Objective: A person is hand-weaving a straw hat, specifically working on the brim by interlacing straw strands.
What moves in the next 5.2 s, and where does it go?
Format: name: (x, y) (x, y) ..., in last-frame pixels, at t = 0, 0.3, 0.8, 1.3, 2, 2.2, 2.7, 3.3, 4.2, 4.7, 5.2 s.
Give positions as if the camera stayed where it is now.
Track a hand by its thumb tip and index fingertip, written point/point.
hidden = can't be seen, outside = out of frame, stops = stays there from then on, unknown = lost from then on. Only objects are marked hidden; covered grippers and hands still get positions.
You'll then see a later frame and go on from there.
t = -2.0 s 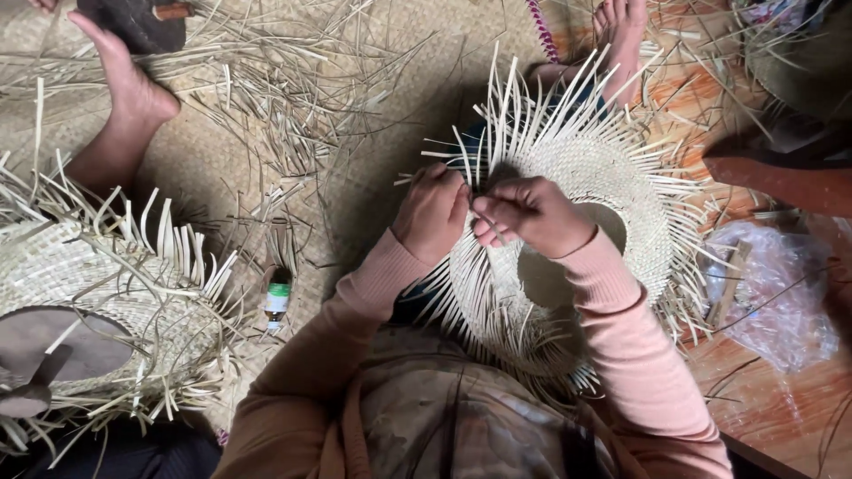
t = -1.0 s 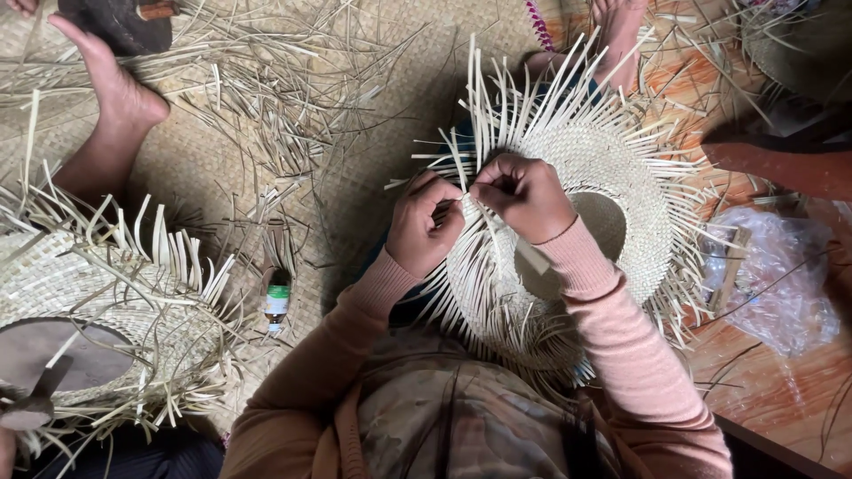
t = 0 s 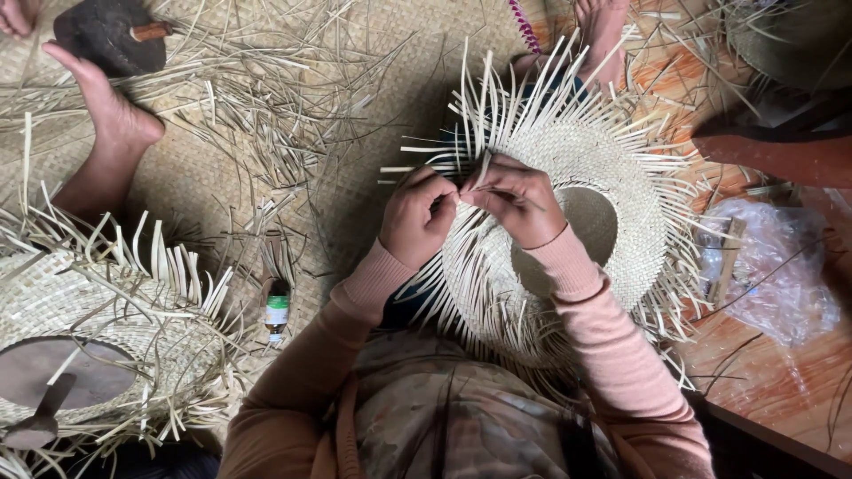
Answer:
partly woven straw hat with fringed brim: (554, 238) (553, 238) (557, 239) (553, 241) (552, 240) (554, 238) (559, 236) (552, 237) (555, 242) (547, 235) (555, 219)
left hand: (453, 198)/(455, 202) (452, 196)/(456, 199) (462, 197)/(458, 197) (463, 189)/(462, 192) (466, 190)/(459, 199) (465, 189)/(457, 197) (475, 190)/(471, 180) (463, 170)/(452, 174) (456, 186)/(450, 193) (453, 192)/(445, 193) (450, 188)/(454, 188)
right hand: (461, 197)/(465, 196) (461, 206)/(461, 209) (461, 169)/(471, 148) (469, 199)/(467, 199) (465, 179)/(481, 163) (464, 193)/(473, 189) (480, 184)/(489, 184) (454, 196)/(461, 184) (430, 263)/(422, 258) (557, 267)/(558, 245) (619, 269)/(679, 264)

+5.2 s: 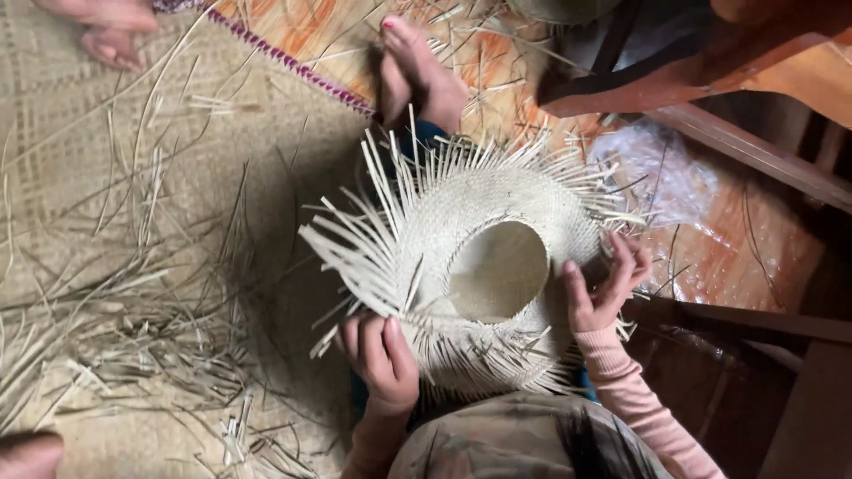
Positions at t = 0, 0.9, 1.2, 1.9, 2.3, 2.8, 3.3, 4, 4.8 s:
partly woven straw hat with fringed brim: (495, 269) (498, 266) (515, 276) (483, 285) (487, 281) (494, 282) (502, 285) stops
left hand: (391, 320)/(394, 316) (397, 303)/(396, 309) (402, 313)/(402, 319) (383, 335)/(395, 338) (393, 340)/(402, 338) (397, 338)/(401, 340) (396, 331)/(403, 340) (396, 337)/(400, 335) (397, 333)/(393, 320)
right hand: (566, 261)/(607, 230) (608, 258)/(613, 242) (625, 236)/(634, 199) (427, 323)/(426, 330) (415, 325)/(415, 333) (407, 303)/(413, 307) (419, 334)/(415, 328) (422, 353)/(411, 349) (395, 314)/(391, 314)

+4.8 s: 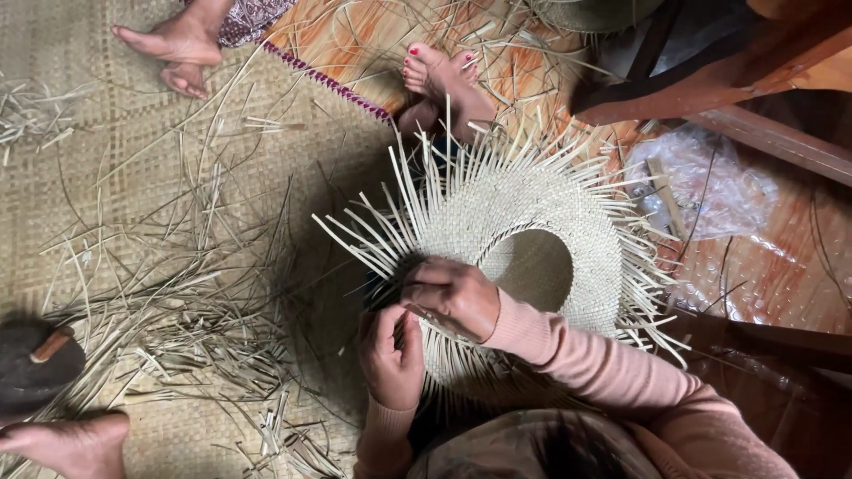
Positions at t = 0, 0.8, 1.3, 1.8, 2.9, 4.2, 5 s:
partly woven straw hat with fringed brim: (516, 273) (491, 279) (479, 283) (480, 282) (493, 283) (464, 285) (483, 283)
left hand: (412, 320)/(409, 307) (398, 307)/(397, 306) (396, 302)/(391, 310) (395, 302)/(395, 305) (401, 291)/(398, 299) (378, 316)/(380, 315) (385, 310)/(390, 317)
right hand: (410, 302)/(406, 301) (420, 337)/(415, 332) (369, 294)/(386, 285) (392, 309)/(402, 308) (369, 364)/(373, 366) (395, 307)/(392, 308) (406, 277)/(402, 273)

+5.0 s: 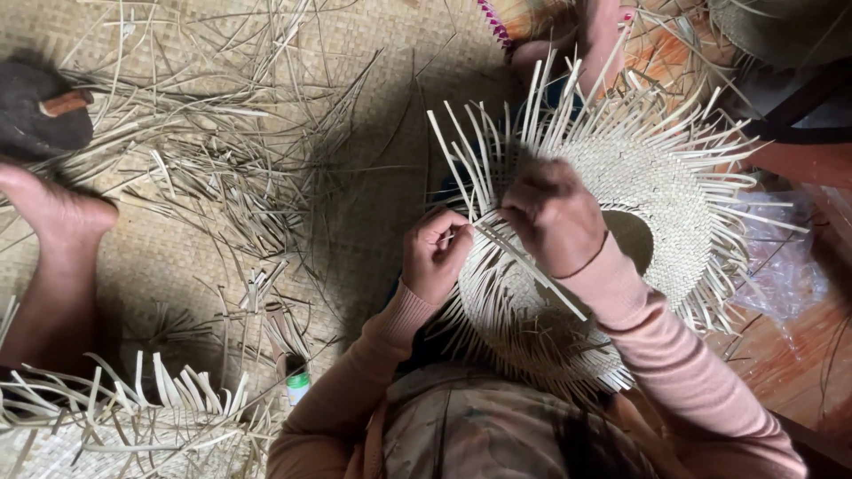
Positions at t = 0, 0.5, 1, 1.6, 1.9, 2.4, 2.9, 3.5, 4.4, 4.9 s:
partly woven straw hat with fringed brim: (587, 251) (598, 254) (600, 258) (600, 255) (599, 257) (600, 256) (598, 253) (555, 229) (562, 222) (566, 233)
left hand: (469, 231)/(472, 240) (476, 237)/(479, 247) (481, 235)/(485, 237) (475, 222)/(477, 230) (480, 218)/(472, 231) (488, 227)/(482, 232) (481, 224)/(482, 229) (437, 188)/(433, 188) (450, 177)/(447, 182) (450, 197)/(451, 200)
right hand: (504, 210)/(504, 203) (486, 234)/(482, 231) (493, 230)/(496, 231) (490, 214)/(489, 214) (491, 244)/(492, 247) (485, 205)/(494, 197) (486, 218)/(491, 213) (659, 285)/(697, 275) (656, 302)/(676, 296) (650, 304)/(675, 296)

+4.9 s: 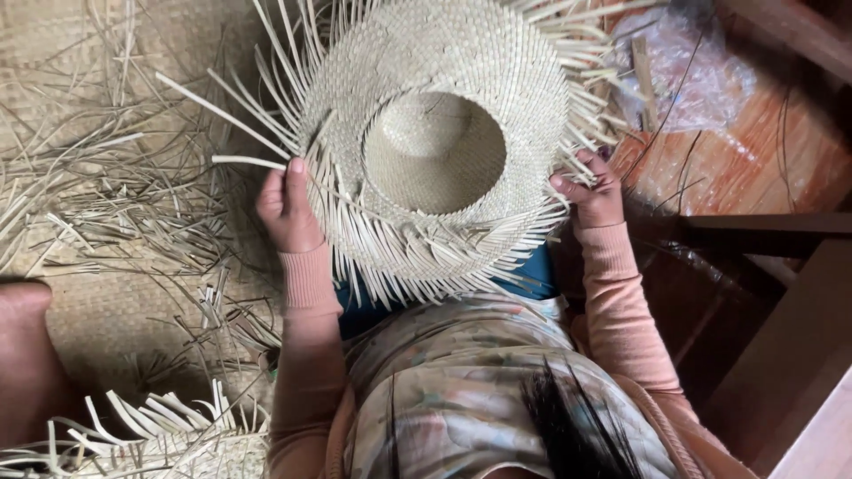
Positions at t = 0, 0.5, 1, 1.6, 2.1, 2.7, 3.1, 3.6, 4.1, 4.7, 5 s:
partly woven straw hat with fringed brim: (435, 146) (408, 154) (389, 158) (413, 169) (437, 182) (446, 170) (433, 152) (413, 118) (439, 120) (420, 130) (399, 125)
left hand: (299, 164)/(305, 167) (263, 183)/(276, 193) (247, 193)/(262, 208) (270, 194)/(281, 201) (326, 201)/(320, 213) (337, 179)/(328, 182) (335, 159)/(318, 155) (304, 162)/(306, 154) (290, 158)/(289, 145) (297, 150)/(301, 159) (302, 149)/(309, 152)
right hand: (555, 177)/(576, 158) (562, 176)/(582, 152) (593, 166)/(613, 127) (478, 221)/(481, 214) (461, 236)/(454, 223) (459, 228)/(451, 219) (367, 160)/(359, 145) (291, 145)/(292, 144) (270, 201)/(265, 201) (346, 207)/(317, 193) (318, 172)/(316, 165)

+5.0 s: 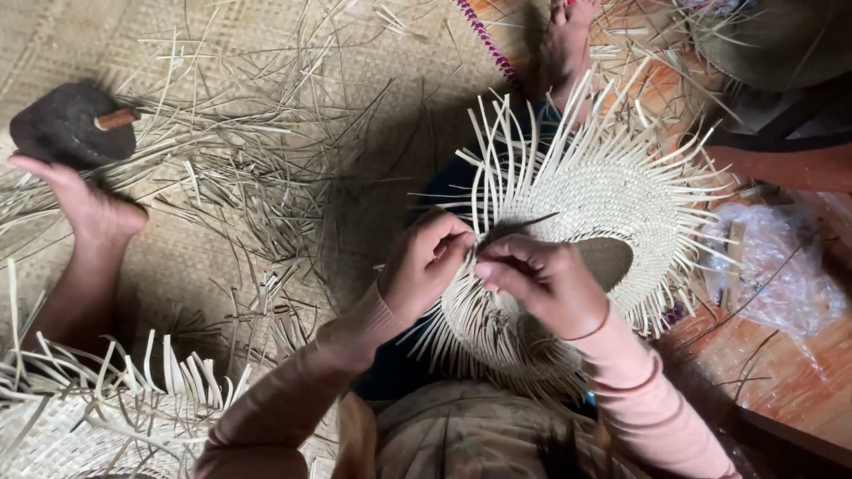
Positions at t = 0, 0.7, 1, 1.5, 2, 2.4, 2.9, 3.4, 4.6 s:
partly woven straw hat with fringed brim: (564, 263) (578, 261) (575, 269) (576, 270) (577, 271) (579, 272) (579, 272) (582, 265) (567, 265)
left hand: (469, 239)/(473, 243) (477, 249)/(489, 247) (482, 251)/(483, 255) (473, 238)/(472, 252) (477, 241)/(480, 253) (485, 238)/(484, 253) (491, 239)/(486, 243) (494, 229)/(492, 233) (475, 236)/(485, 236)
right hand: (485, 271)/(482, 262) (495, 252)/(490, 255) (503, 246)/(505, 246) (513, 231)/(513, 226) (495, 252)/(492, 243) (489, 259)/(493, 262) (505, 225)/(509, 215) (492, 213)/(498, 213) (485, 236)/(498, 224)

